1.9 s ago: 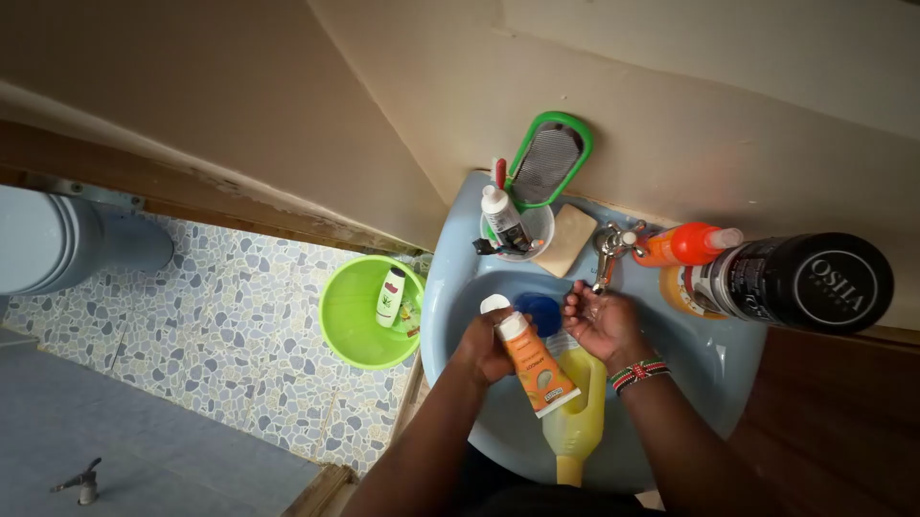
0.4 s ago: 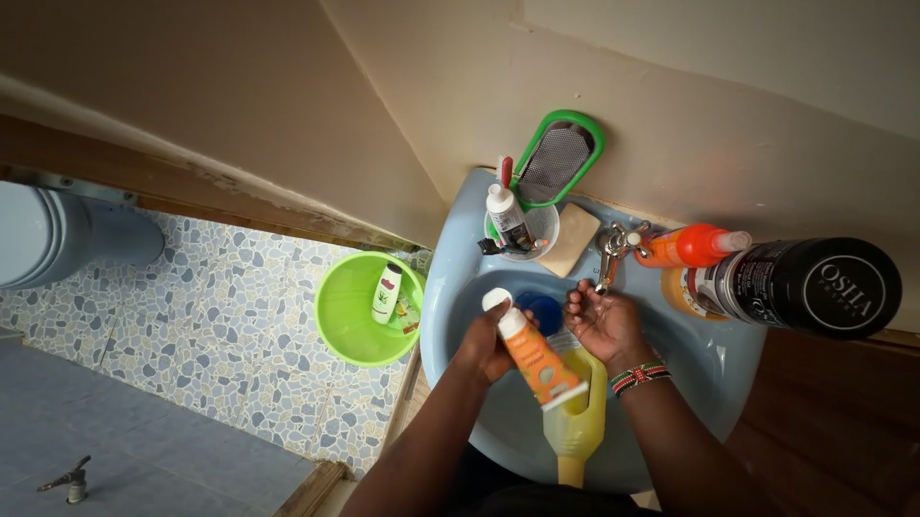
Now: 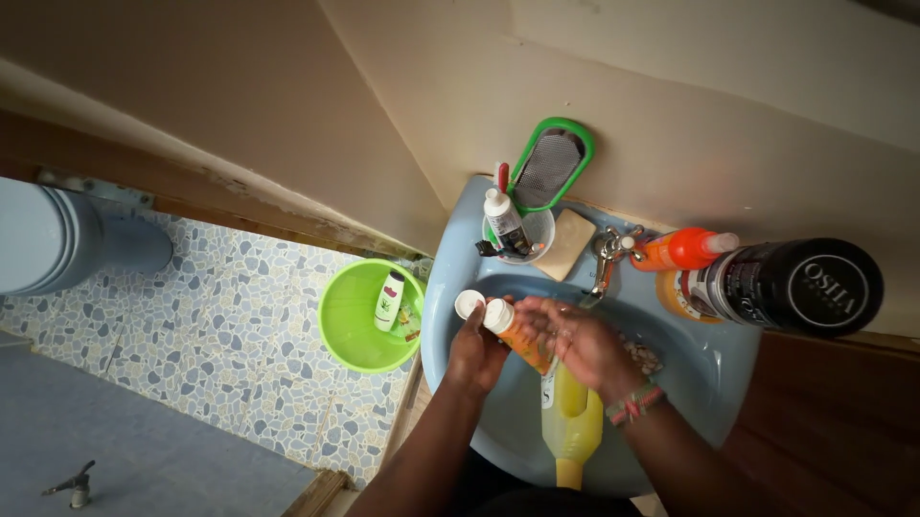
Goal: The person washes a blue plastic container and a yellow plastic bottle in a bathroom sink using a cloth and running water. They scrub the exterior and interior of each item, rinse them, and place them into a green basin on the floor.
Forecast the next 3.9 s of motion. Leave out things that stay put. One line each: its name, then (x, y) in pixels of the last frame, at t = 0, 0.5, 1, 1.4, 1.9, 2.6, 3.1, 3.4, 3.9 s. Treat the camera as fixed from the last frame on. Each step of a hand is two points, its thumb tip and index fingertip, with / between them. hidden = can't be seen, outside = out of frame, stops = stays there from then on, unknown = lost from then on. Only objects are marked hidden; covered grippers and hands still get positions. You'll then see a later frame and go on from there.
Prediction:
orange tube with white cap: (522, 337) (548, 330) (586, 322) (575, 341) (492, 322) (360, 351) (359, 328) (360, 300) (360, 300)
yellow plastic bottle with handle: (572, 414) (572, 414) (572, 414) (572, 414) (572, 414) (572, 414) (572, 414) (572, 414) (570, 390)
left hand: (477, 303)/(500, 301) (514, 307)/(536, 301) (597, 386)/(608, 319) (550, 412)/(533, 329) (451, 401)/(412, 359) (290, 385)/(298, 402) (311, 345)/(326, 344) (331, 319)/(341, 317) (488, 336)/(495, 334)
right hand: (558, 314)/(534, 305) (570, 381)/(585, 316) (581, 393)/(579, 350) (566, 395)/(571, 362) (460, 396)/(455, 367) (358, 386)/(370, 359) (379, 378)/(388, 357) (399, 369)/(404, 349) (571, 348)/(589, 326)

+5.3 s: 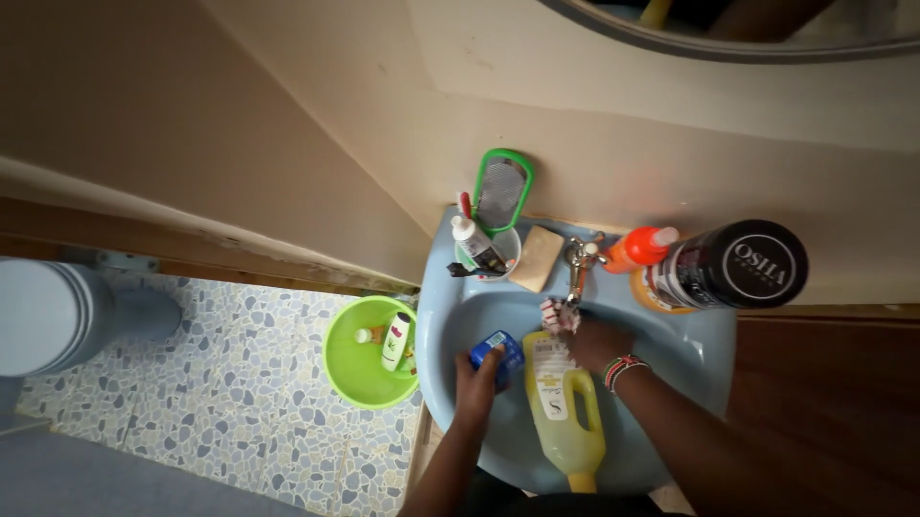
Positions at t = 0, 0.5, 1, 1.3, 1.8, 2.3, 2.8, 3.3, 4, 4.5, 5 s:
small blue plastic jar: (496, 355) (498, 345) (501, 351) (509, 353) (525, 356) (523, 375) (519, 354) (514, 362) (528, 383) (528, 381) (509, 369)
red and white checked cloth: (561, 316) (546, 315) (529, 327) (512, 343) (554, 328) (521, 338) (509, 378) (548, 353) (553, 345) (553, 364) (530, 382)
left hand: (497, 348)/(483, 349) (488, 342)/(486, 343) (499, 342)/(493, 331) (501, 335)/(527, 332) (493, 335)/(523, 335) (509, 345)/(531, 342) (508, 342)/(528, 342) (487, 348)/(520, 350) (509, 350)/(537, 357) (512, 358)/(525, 356) (488, 350)/(498, 348)
right hand: (562, 334)/(571, 340) (557, 319)/(556, 314) (546, 341)/(532, 333) (490, 375)/(496, 354) (544, 328)/(550, 317) (517, 353)/(518, 327) (496, 398)/(492, 365) (534, 355)/(543, 338) (549, 350)/(543, 342) (566, 339)/(548, 331) (513, 393)/(512, 378)

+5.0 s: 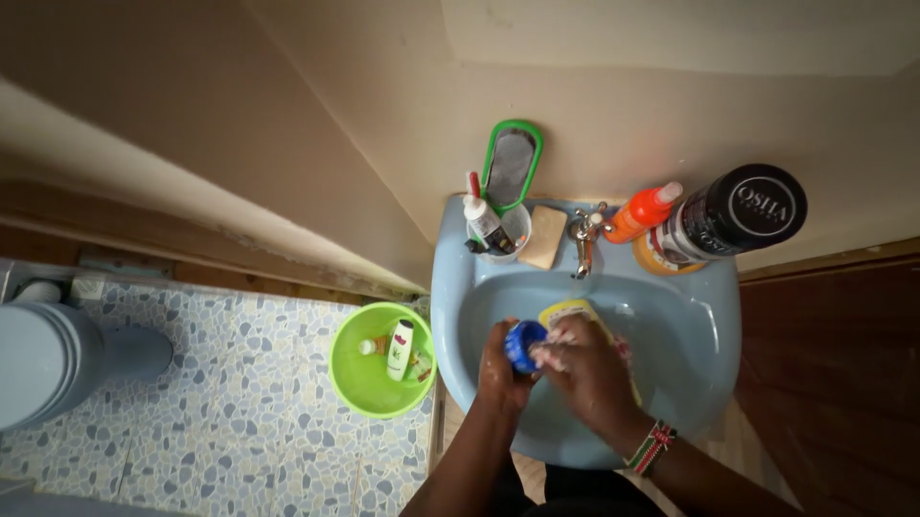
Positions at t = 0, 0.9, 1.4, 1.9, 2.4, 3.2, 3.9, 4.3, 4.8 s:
small blue plastic jar: (526, 346) (562, 364) (537, 346) (525, 318) (555, 353) (565, 358) (565, 363) (572, 362) (581, 360)
red and white checked cloth: (552, 349) (560, 321) (558, 327) (540, 351) (581, 343) (585, 346) (599, 352) (583, 364) (592, 360)
left hand: (507, 323)/(516, 322) (542, 335)/(555, 331) (518, 320)/(537, 320) (522, 314)/(555, 313) (536, 326)/(561, 334) (552, 323)/(569, 327) (531, 321)/(580, 320) (550, 326)/(588, 323) (552, 329)/(573, 324)
right hand: (540, 356)/(537, 341) (555, 303)/(551, 286) (546, 310)/(541, 311) (532, 348)/(554, 301) (565, 287)/(559, 292) (581, 293)/(577, 290) (605, 286)/(596, 286) (575, 331)/(576, 304) (575, 327)/(567, 313)

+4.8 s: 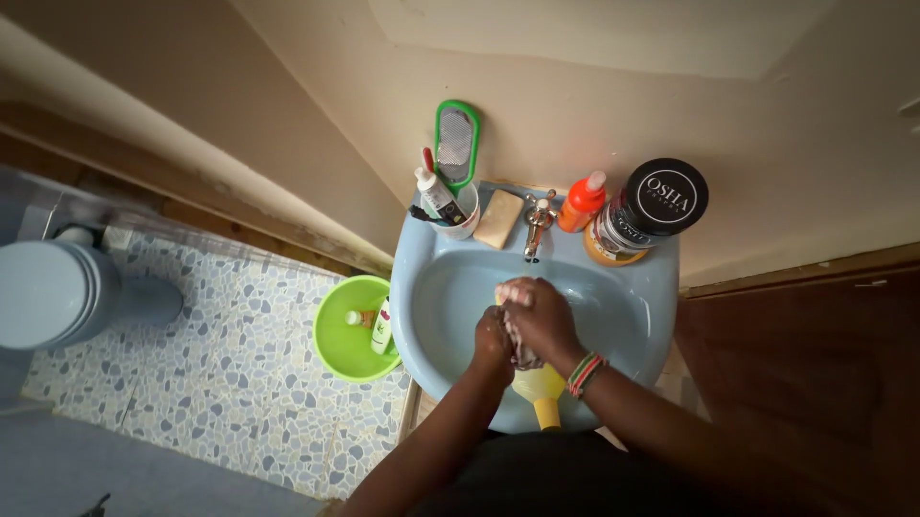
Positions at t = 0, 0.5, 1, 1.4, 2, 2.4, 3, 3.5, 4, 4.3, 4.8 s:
small blue plastic jar: (517, 334) (524, 332) (476, 309) (469, 309) (470, 302) (470, 302) (502, 294) (483, 294) (474, 307) (473, 308) (480, 300)
yellow plastic bottle with handle: (538, 382) (538, 382) (516, 350) (537, 327) (460, 273) stops
red and white checked cloth: (517, 330) (556, 309) (554, 267) stops
left hand: (499, 307)/(520, 304) (522, 308)/(540, 307) (464, 289)/(475, 290) (457, 289)/(463, 292) (466, 284)/(462, 295) (465, 281)/(462, 293) (494, 297)/(495, 289) (488, 278)/(480, 284) (478, 290)/(470, 295) (461, 286)/(473, 295) (486, 293)/(474, 285)
right hand: (506, 300)/(503, 288) (551, 276)/(553, 279) (497, 338)/(525, 284) (509, 324)/(505, 318) (526, 269)/(520, 271) (520, 267)/(515, 269) (432, 318)/(419, 317) (523, 266)/(512, 270) (528, 262)/(524, 264) (501, 269)/(490, 273) (527, 268)/(518, 266)

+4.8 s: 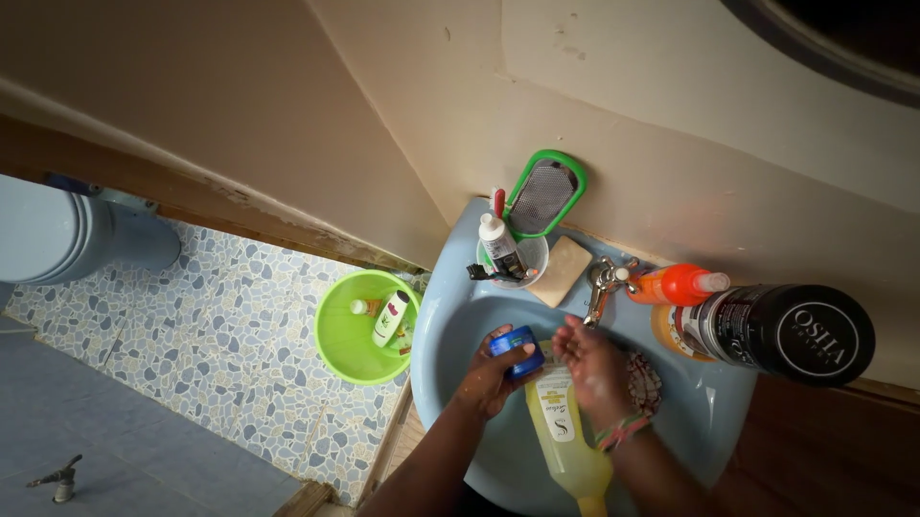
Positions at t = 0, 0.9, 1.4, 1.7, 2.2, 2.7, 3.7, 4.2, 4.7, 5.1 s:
small blue plastic jar: (516, 352) (494, 369) (502, 360) (512, 348) (511, 352) (508, 349) (518, 351) (525, 357) (530, 361) (533, 363)
left hand: (527, 350)/(511, 330) (482, 352)/(494, 344) (499, 344)/(504, 334) (497, 330)/(512, 327) (523, 372)/(501, 334) (520, 374)/(507, 329) (534, 377)/(517, 329) (536, 380)/(528, 333) (543, 386)/(538, 335) (542, 383)/(542, 334)
right hand: (576, 329)/(565, 322) (537, 327)/(536, 335) (568, 322)/(563, 323) (512, 384)/(495, 362) (577, 323)/(572, 325) (558, 326)/(542, 323) (553, 338)/(539, 336) (539, 372)/(543, 335) (542, 366)/(546, 341) (542, 376)/(548, 344)

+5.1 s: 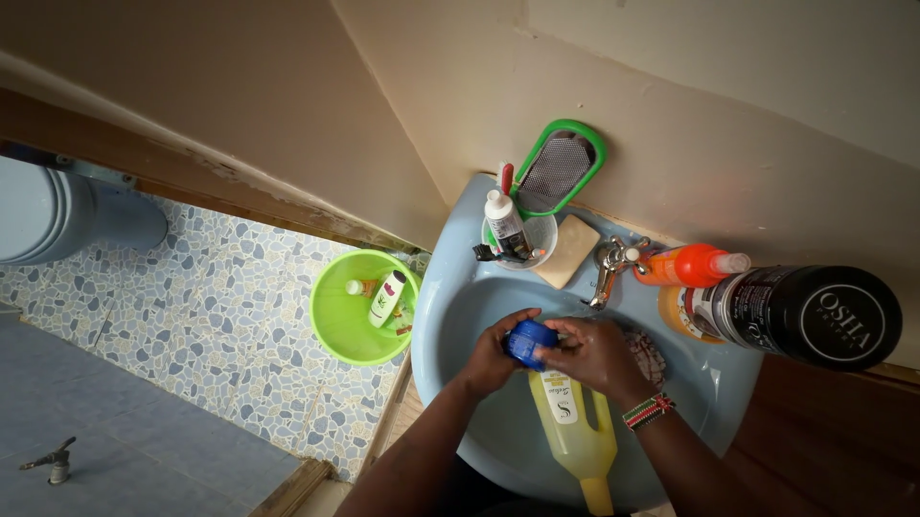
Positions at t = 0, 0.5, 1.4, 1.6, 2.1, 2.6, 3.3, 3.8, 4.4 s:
small blue plastic jar: (530, 343) (532, 344) (531, 345) (542, 345) (551, 327) (543, 342) (543, 327) stops
left hand: (540, 363)/(539, 314) (539, 363)/(541, 311) (540, 366)/(540, 311) (535, 358)/(538, 315) (556, 342)/(533, 303) (521, 316)/(526, 325) stops
right hand: (540, 356)/(547, 324) (545, 354)/(551, 326) (547, 345)/(549, 326) (547, 341)/(552, 317) (572, 328)/(563, 316) (558, 344)/(554, 319) (566, 336)/(570, 323) stops

